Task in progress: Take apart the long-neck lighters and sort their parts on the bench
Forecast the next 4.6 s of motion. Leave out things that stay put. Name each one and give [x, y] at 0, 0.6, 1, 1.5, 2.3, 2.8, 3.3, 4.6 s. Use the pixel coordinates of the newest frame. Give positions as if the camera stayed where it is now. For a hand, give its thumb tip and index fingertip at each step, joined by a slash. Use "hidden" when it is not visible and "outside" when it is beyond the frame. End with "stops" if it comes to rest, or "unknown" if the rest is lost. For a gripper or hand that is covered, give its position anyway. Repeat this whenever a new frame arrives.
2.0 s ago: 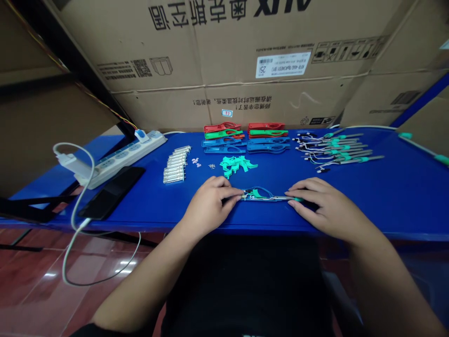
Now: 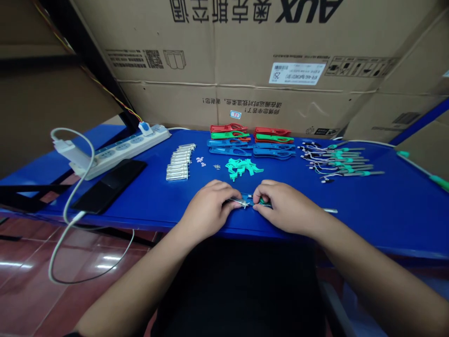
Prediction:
right hand: [258, 204]/[255, 205] [256, 207]/[253, 206] [257, 206]/[255, 206] [258, 207]/[255, 208] [257, 207]/[252, 209] [256, 206]/[251, 208] [254, 206]/[252, 210] [290, 201]/[285, 201]

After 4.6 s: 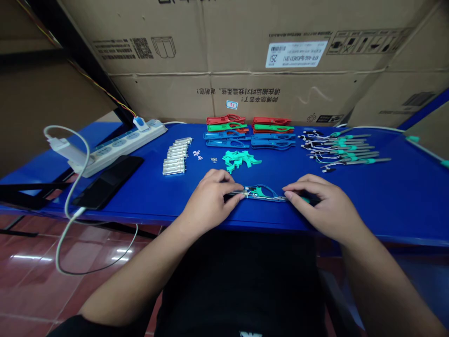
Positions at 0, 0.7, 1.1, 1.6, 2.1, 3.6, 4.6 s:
blue long-neck lighter: [267, 196] [261, 192] [253, 185] [252, 192] [263, 200] [258, 208] [262, 206]
left hand: [243, 196]/[245, 189] [236, 187]/[238, 189] [221, 197]/[237, 188] [234, 209]/[241, 182] [231, 214]/[238, 197] [227, 214]/[235, 203] [236, 208]/[238, 207]
right hand: [288, 192]/[283, 192] [251, 201]/[242, 192] [250, 199]/[245, 197] [245, 206]/[234, 199] [244, 212]/[239, 209] [242, 211]/[229, 212] [254, 202]/[256, 202]

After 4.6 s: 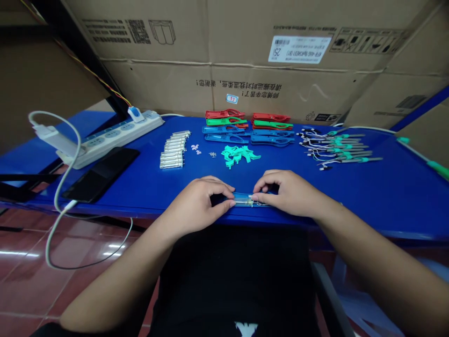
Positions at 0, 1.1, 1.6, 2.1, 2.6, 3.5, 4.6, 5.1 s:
blue long-neck lighter: [261, 200] [265, 202] [270, 202] [265, 198] [265, 198] [264, 197] [261, 195] [256, 195]
blue lighter casing half: [272, 139] [272, 139] [272, 139] [272, 139] [272, 139] [272, 139] [240, 181] [242, 190]
left hand: [235, 203]/[237, 201] [239, 205]/[249, 200] [243, 205]/[247, 203] [238, 197]/[241, 197] [238, 198]/[240, 197] [237, 197]/[240, 196] [233, 190]/[235, 165] [236, 204]/[235, 188]
right hand: [253, 197]/[254, 197] [253, 205]/[252, 206] [299, 199]/[292, 190] [295, 205]/[289, 194] [302, 205]/[294, 197] [300, 167]/[291, 161] [260, 173]/[256, 175] [256, 202]/[251, 186]

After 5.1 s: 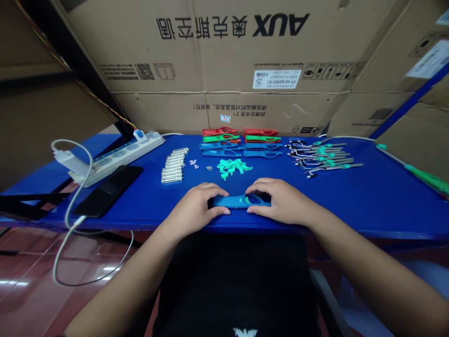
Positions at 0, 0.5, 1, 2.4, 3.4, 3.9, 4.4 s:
blue long-neck lighter: [249, 203] [249, 204] [247, 203] [249, 205] [252, 212] stops
blue lighter casing half: [237, 200] [238, 202] [237, 202] [238, 203] [242, 210] hidden hidden
left hand: [231, 213]/[230, 198] [233, 213]/[231, 199] [229, 211]/[232, 199] [233, 214]/[235, 199] [234, 213]/[231, 215] [252, 220]/[247, 213] [249, 213]/[246, 213]
right hand: [249, 210]/[244, 196] [250, 210]/[244, 195] [246, 208]/[240, 195] [258, 204]/[258, 203] [267, 216]/[267, 213] [256, 220]/[254, 215] [262, 218]/[251, 210]

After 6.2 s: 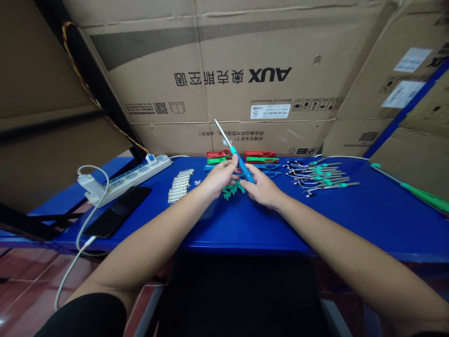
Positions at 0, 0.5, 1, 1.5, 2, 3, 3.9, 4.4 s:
blue long-neck lighter: [239, 161] [241, 160] [235, 161] [198, 137] [187, 132] [175, 223] [167, 220] [193, 226]
blue lighter casing half: [244, 169] [247, 169] [241, 171] [207, 148] [196, 144] [184, 242] [179, 230] [210, 233]
left hand: [240, 152]/[241, 167] [247, 156]/[239, 183] [246, 162]/[237, 178] [201, 133]/[202, 147] [200, 130]/[205, 137] [191, 235]/[162, 196] [175, 218]/[178, 216] [213, 239]/[219, 226]

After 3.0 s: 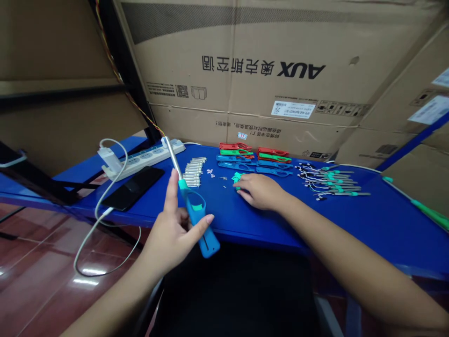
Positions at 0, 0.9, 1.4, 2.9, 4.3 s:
blue long-neck lighter: [193, 206] [180, 203] [206, 211] [232, 215] [230, 216]
blue lighter casing half: [201, 225] [191, 213] [222, 220] [253, 223] [253, 222]
left hand: [207, 218]/[181, 178] [190, 202]/[190, 201] [224, 226]/[230, 215] [262, 228]/[260, 220] [263, 226]/[261, 218]
right hand: [238, 191]/[234, 189] [222, 188]/[220, 193] [268, 219]/[263, 221] [271, 231]/[262, 223] [273, 233]/[265, 224]

